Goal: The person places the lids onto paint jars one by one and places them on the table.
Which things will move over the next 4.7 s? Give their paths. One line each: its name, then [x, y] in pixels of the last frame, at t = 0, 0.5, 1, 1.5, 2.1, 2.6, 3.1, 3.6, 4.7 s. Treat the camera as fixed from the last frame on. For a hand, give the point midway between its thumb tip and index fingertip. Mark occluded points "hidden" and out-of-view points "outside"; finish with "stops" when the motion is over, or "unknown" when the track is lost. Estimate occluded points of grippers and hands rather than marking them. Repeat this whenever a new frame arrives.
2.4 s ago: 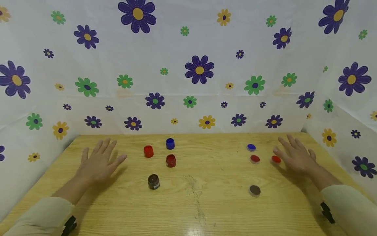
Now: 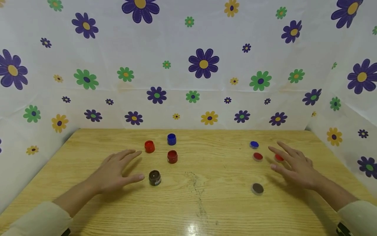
brown paint jar: [155, 178] [155, 178] [155, 178] [155, 178] [154, 177] [151, 175] [148, 173] [155, 173] [175, 180]
brown jar lid: [257, 189] [257, 189] [257, 189] [257, 189] [257, 188] [258, 180] [261, 177] [251, 176] [230, 179]
left hand: [140, 160] [146, 166] [152, 167] [156, 170] [153, 175] [150, 174] [148, 171] [154, 173] [172, 180]
right hand: [259, 153] [254, 161] [245, 166] [241, 175] [245, 184] [248, 178] [250, 175] [242, 174] [222, 176]

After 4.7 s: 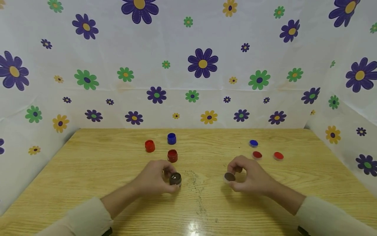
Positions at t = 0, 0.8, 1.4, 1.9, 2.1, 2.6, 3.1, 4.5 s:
brown paint jar: [175, 179] [188, 187] [194, 184] [200, 180] [199, 183] [196, 184] [197, 181] [193, 182]
brown jar lid: [230, 177] [214, 181] [210, 174] [207, 168] [208, 172] [207, 174] [208, 171] [200, 179]
left hand: [172, 179] [184, 184] [189, 183] stops
right hand: [221, 175] [207, 179] [201, 172] [200, 167] [200, 170] [201, 173] [200, 171] [194, 176]

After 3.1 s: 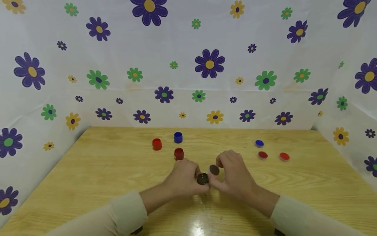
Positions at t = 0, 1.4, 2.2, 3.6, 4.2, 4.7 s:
brown jar lid: [214, 170] [206, 177] stops
right hand: [206, 169] [200, 174] stops

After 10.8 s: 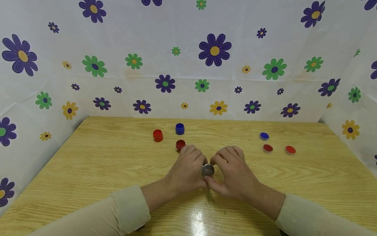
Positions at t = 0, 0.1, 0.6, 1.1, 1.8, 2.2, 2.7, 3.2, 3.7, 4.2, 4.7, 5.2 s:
brown paint jar: [203, 172] [203, 172] [203, 172] [203, 173] [202, 180] [202, 181] [205, 173] stops
left hand: [202, 170] [202, 170] [201, 170] [202, 171] [199, 178] [198, 181] [201, 170] stops

